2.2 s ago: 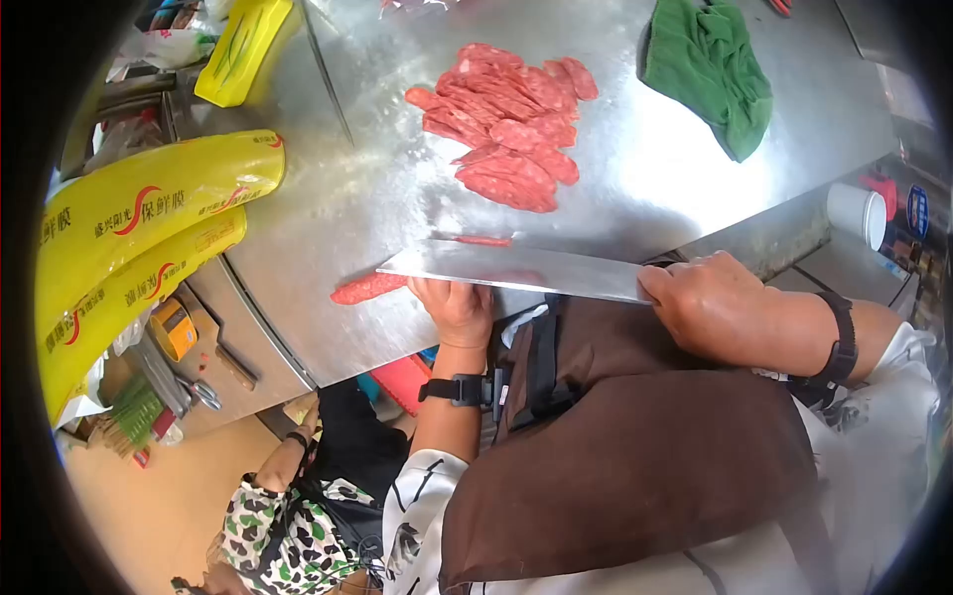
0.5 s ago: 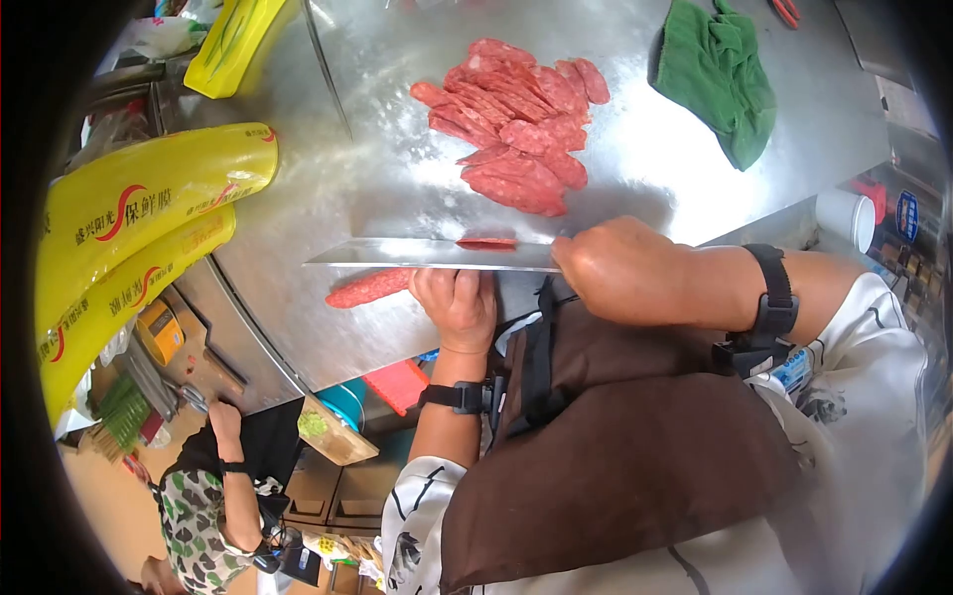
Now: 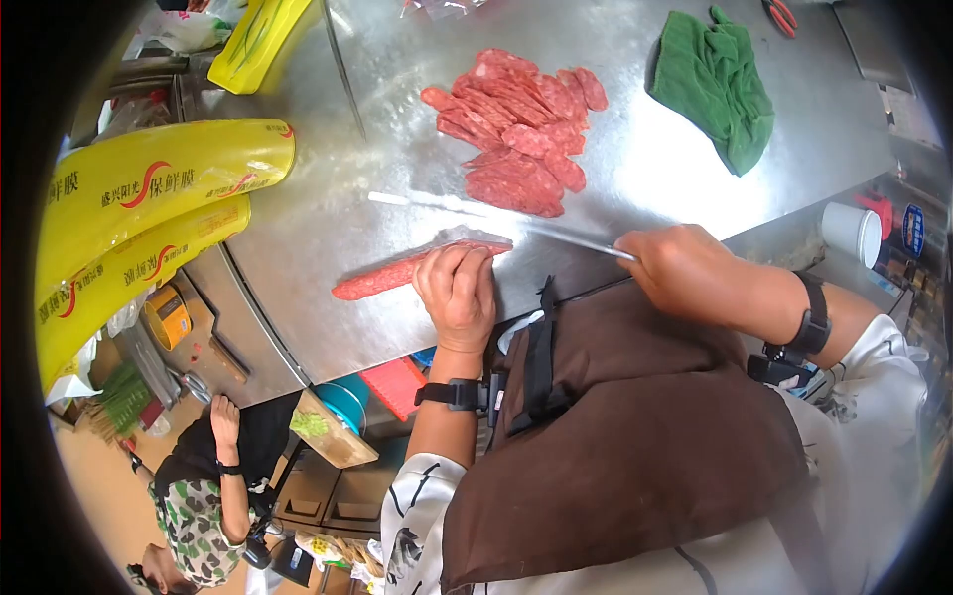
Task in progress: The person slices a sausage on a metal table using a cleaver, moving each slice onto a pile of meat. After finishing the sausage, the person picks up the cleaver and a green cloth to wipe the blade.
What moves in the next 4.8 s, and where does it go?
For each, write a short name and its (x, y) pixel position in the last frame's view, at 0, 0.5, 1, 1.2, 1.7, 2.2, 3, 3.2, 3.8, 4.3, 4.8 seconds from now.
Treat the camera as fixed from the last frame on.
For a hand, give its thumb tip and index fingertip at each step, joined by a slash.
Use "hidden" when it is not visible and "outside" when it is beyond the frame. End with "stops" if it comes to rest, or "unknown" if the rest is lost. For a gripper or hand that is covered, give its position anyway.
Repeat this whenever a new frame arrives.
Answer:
steel cleaver: (499, 220) (513, 273) (461, 261) (477, 263) (436, 251) (490, 220) (499, 275) (488, 272) (447, 260) (429, 253) (495, 253)
thin sausage slice: hidden hidden hidden hidden (484, 240) (496, 205) stops
right hand: (634, 265)/(637, 262) (664, 314)/(662, 302) (601, 287)/(600, 281) (621, 292)/(620, 287) (572, 273)/(572, 267) (618, 263)/(623, 261) (644, 311)/(648, 306) (634, 306)/(638, 300) (590, 284)/(592, 279) (560, 267)/(562, 263) (629, 283)/(634, 283)

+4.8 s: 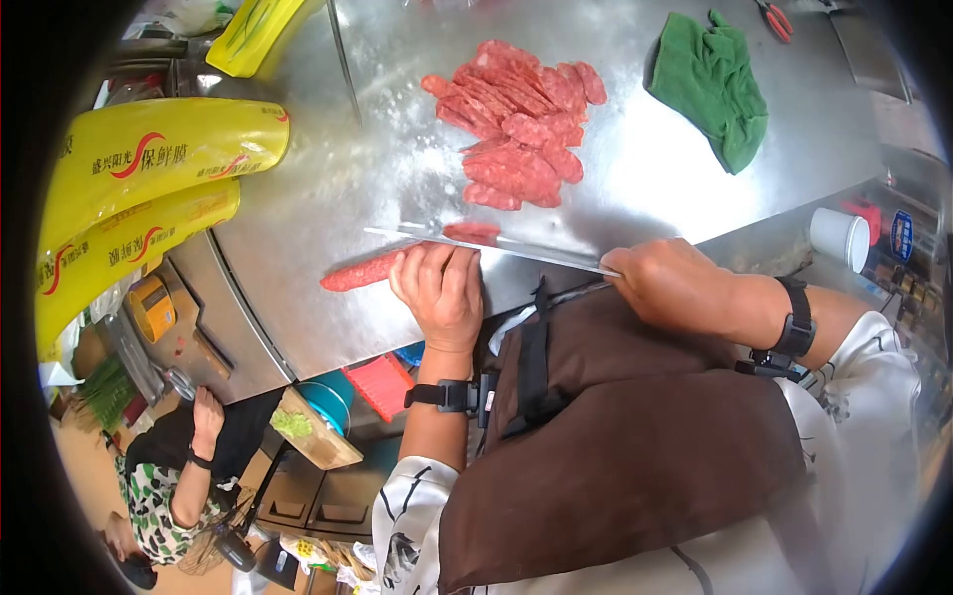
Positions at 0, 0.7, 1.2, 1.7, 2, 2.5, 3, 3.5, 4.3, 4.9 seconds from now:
steel cleaver: (488, 245) (481, 255) (461, 226) (483, 270) (464, 265) (432, 257) (418, 249) (415, 244) (478, 264) (475, 273)
thin sausage slice: (472, 232) (481, 184) (481, 184) (481, 184) (481, 184) (481, 184) (481, 184) (481, 184) hidden hidden
thin sausage slice: hidden hidden hidden hidden hidden hidden (469, 240) (470, 238) (481, 189) (481, 189)
left hand: (473, 256)/(468, 247) (467, 265)/(458, 249) (470, 262)/(460, 252) (461, 267)/(457, 252) (472, 264)/(462, 250) (470, 265)/(459, 243) (462, 265)/(459, 244) (470, 263)/(462, 251) (460, 270)/(453, 258) (458, 272)/(463, 259)
right hand: (626, 277)/(630, 279) (626, 289)/(626, 285) (615, 263)/(616, 262) (642, 309)/(640, 298) (621, 301)/(615, 287) (585, 289)/(580, 278) (561, 279)/(558, 269) (551, 261)/(559, 260) (624, 299)/(625, 296) (631, 313)/(627, 300)

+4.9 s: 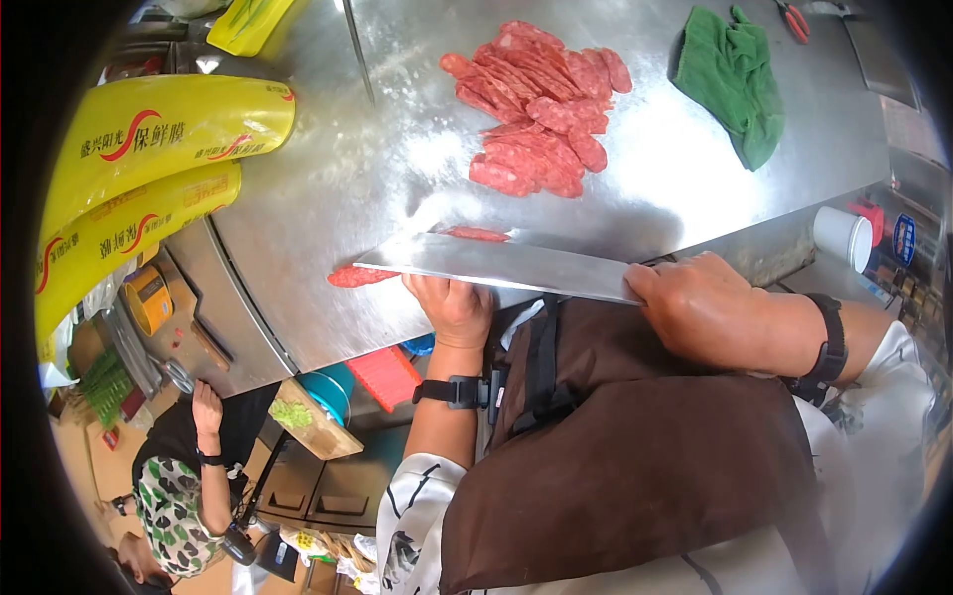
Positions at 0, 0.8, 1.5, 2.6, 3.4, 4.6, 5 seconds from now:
steel cleaver: (496, 263) (441, 252) (432, 246) (494, 266) (430, 248) (513, 210) (509, 269)
thin sausage slice: hidden hidden (473, 232) (514, 193) (514, 193) hidden hidden
thin sausage slice: hidden hidden hidden hidden (468, 238) (500, 182) (495, 188)
left hand: (475, 261)/(482, 248) (478, 256)/(470, 239) (470, 257)/(466, 238) (480, 258)/(465, 247) (466, 261)/(462, 241) (470, 257)/(473, 248) (484, 265)/(479, 247)
right hand: (657, 308)/(653, 295) (599, 279)/(599, 272) (578, 266)/(580, 261) (659, 305)/(652, 290) (579, 272)/(583, 267) (649, 266)/(651, 261) (661, 305)/(663, 302)

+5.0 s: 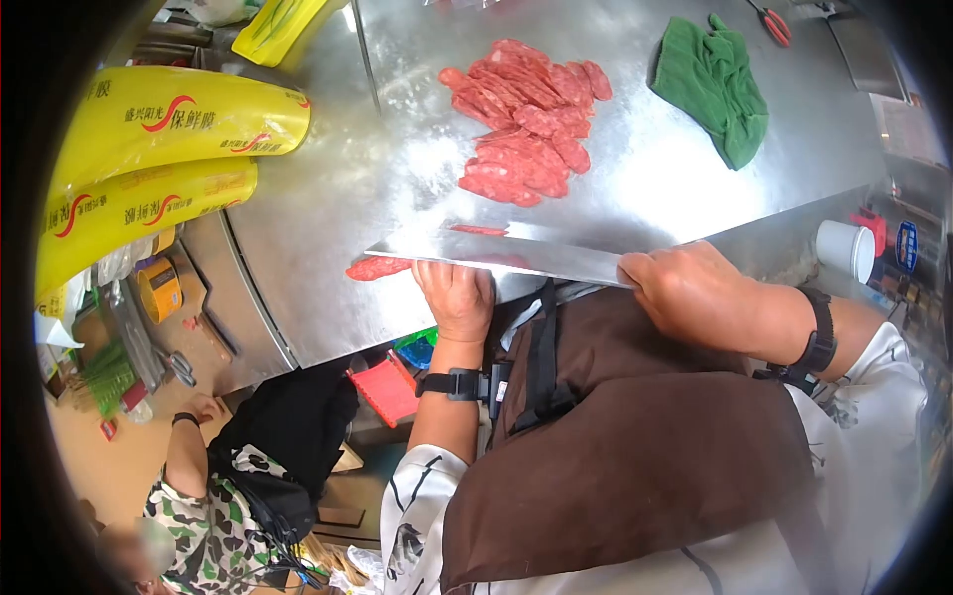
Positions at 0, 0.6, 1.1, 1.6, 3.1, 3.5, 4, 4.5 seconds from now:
steel cleaver: (497, 253) (500, 252) (460, 242) (447, 236) (495, 257) (470, 248) (456, 245) (427, 238)
thin sausage slice: hidden hidden hidden (481, 229) (489, 187) stops
right hand: (643, 286)/(645, 283) (656, 290)/(654, 281) (614, 273)/(609, 265) (585, 261)/(589, 256) (651, 288)/(648, 281) (622, 281)/(619, 274) (606, 273)/(605, 270) (555, 255)/(559, 250)

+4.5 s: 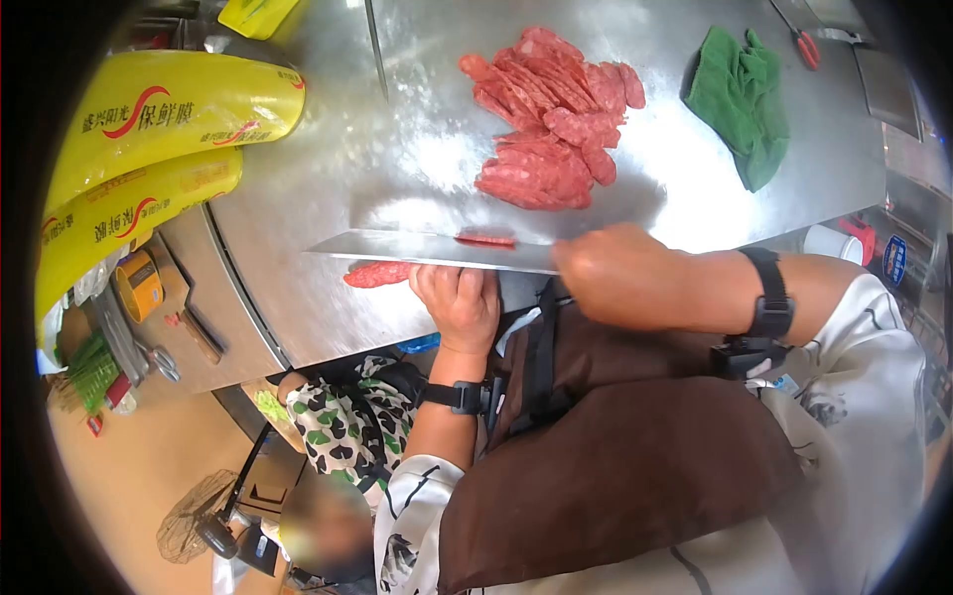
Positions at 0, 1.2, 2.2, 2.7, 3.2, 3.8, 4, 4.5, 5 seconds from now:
steel cleaver: (441, 250) (500, 276) (450, 255) (468, 248) (513, 280) (485, 276) (466, 269) (477, 264) (493, 243)
thin sausage slice: (485, 239) (523, 207) (523, 207) (523, 207) hidden hidden hidden hidden hidden
thin sausage slice: hidden hidden (482, 243) (484, 240) (518, 217) stops
thin sausage slice: hidden hidden hidden hidden hidden hidden hidden (481, 246) (501, 232)
right hand: (579, 278)/(582, 272) (657, 321)/(655, 310) (596, 290)/(594, 285) (601, 278)/(611, 275) (663, 320)/(662, 317) (632, 314)/(634, 308) (621, 314)/(618, 303) (615, 306)/(615, 296) (622, 277)/(631, 273)

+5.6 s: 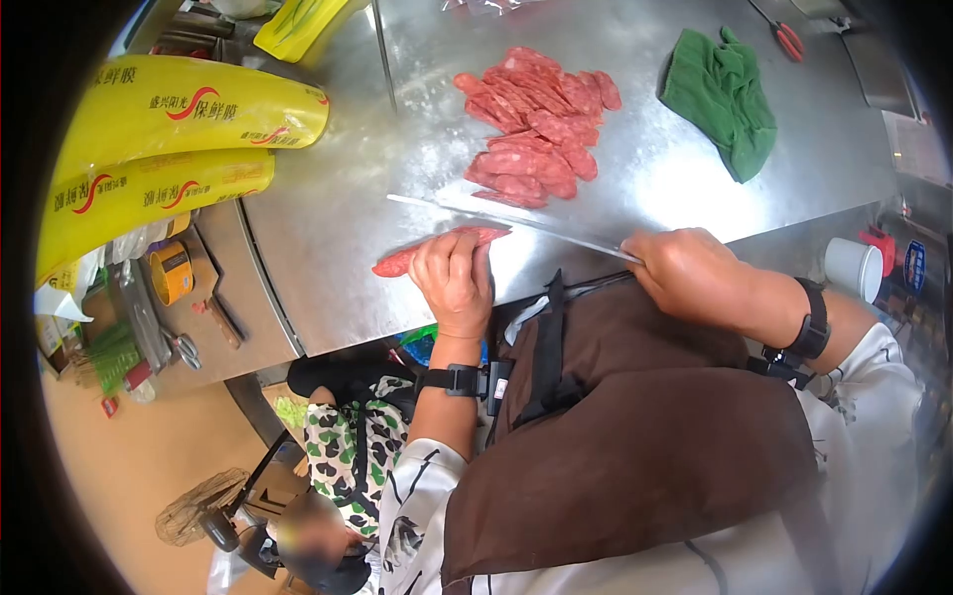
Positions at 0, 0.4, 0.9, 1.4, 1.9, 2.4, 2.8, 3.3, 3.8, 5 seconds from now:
steel cleaver: (509, 223) (508, 252) (508, 250) (501, 248) (474, 239) (476, 237) (445, 231) (482, 212) (497, 251) (429, 235)
thin sausage slice: hidden hidden hidden hidden hidden (488, 227) (486, 230) (482, 196) stops
right hand: (638, 267)/(640, 261) (646, 284)/(647, 279) (655, 286)/(652, 276) (651, 278)/(647, 268) (611, 263)/(608, 256) (608, 260)/(612, 255) (570, 246)/(573, 245) (615, 248)/(614, 242) (649, 281)/(644, 274) (556, 253)/(562, 247)

